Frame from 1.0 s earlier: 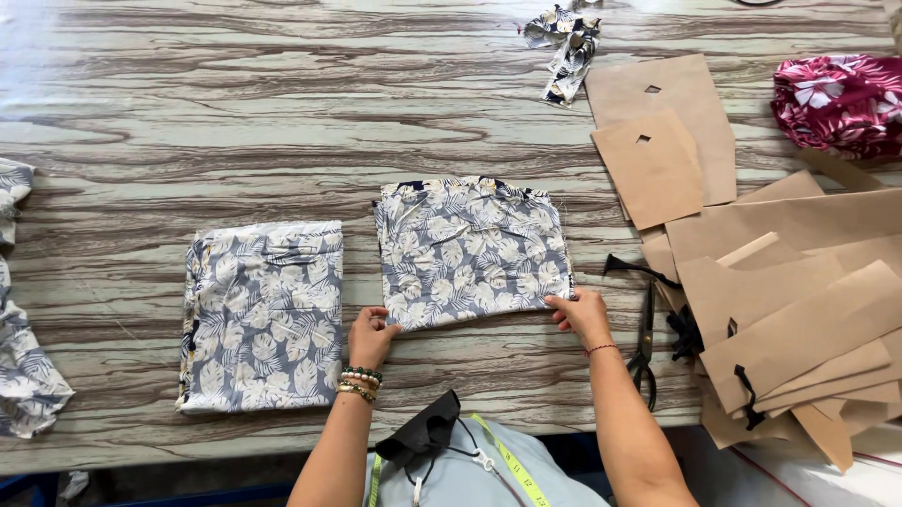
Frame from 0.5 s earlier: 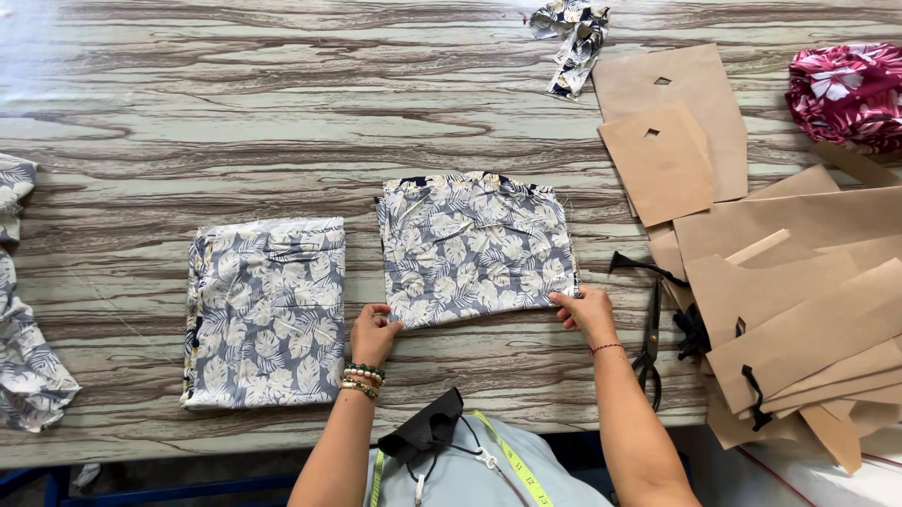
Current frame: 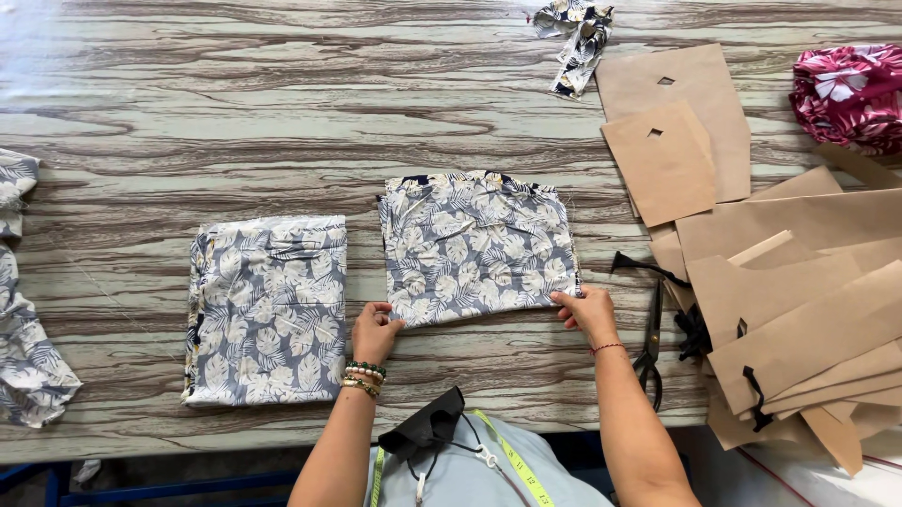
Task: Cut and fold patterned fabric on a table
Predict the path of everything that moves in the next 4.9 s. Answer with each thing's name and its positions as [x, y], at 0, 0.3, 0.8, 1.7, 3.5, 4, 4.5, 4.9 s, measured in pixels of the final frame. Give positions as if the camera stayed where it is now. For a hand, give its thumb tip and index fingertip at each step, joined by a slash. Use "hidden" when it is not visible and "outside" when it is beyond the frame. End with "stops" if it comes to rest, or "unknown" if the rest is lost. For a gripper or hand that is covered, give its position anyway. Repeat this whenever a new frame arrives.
leaf-print fabric stack with curved edge: [479, 249] [479, 248] [478, 250] [469, 246] [272, 321] [268, 329] hidden hidden
rectangular folded leaf-print fabric: [268, 311] [268, 311] [268, 311] [268, 311] [268, 311] [277, 325] [278, 324] [312, 336]
right hand: [554, 298]/[564, 302] [554, 298]/[564, 302] [554, 297]/[563, 302] [536, 278]/[542, 274] [334, 392]/[302, 360] [315, 410]/[305, 388] [336, 356]/[349, 302] [370, 360]/[409, 336]

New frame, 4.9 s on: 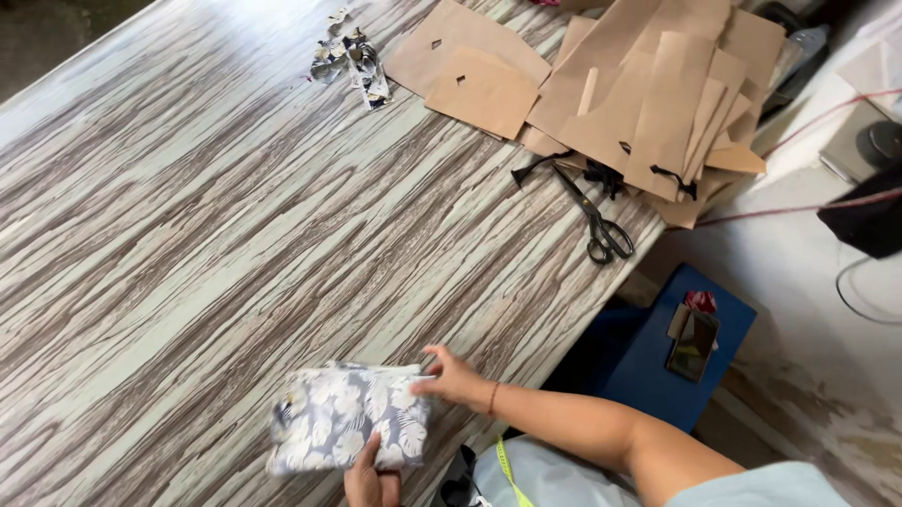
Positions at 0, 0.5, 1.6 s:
rectangular folded leaf-print fabric: [351, 418] [520, 246] outside
left hand: [379, 434]/[365, 426] [495, 276]/[489, 270] [448, 276]/[439, 251]
right hand: [410, 393]/[423, 354] [529, 239]/[511, 242] [392, 29]/[405, 6]

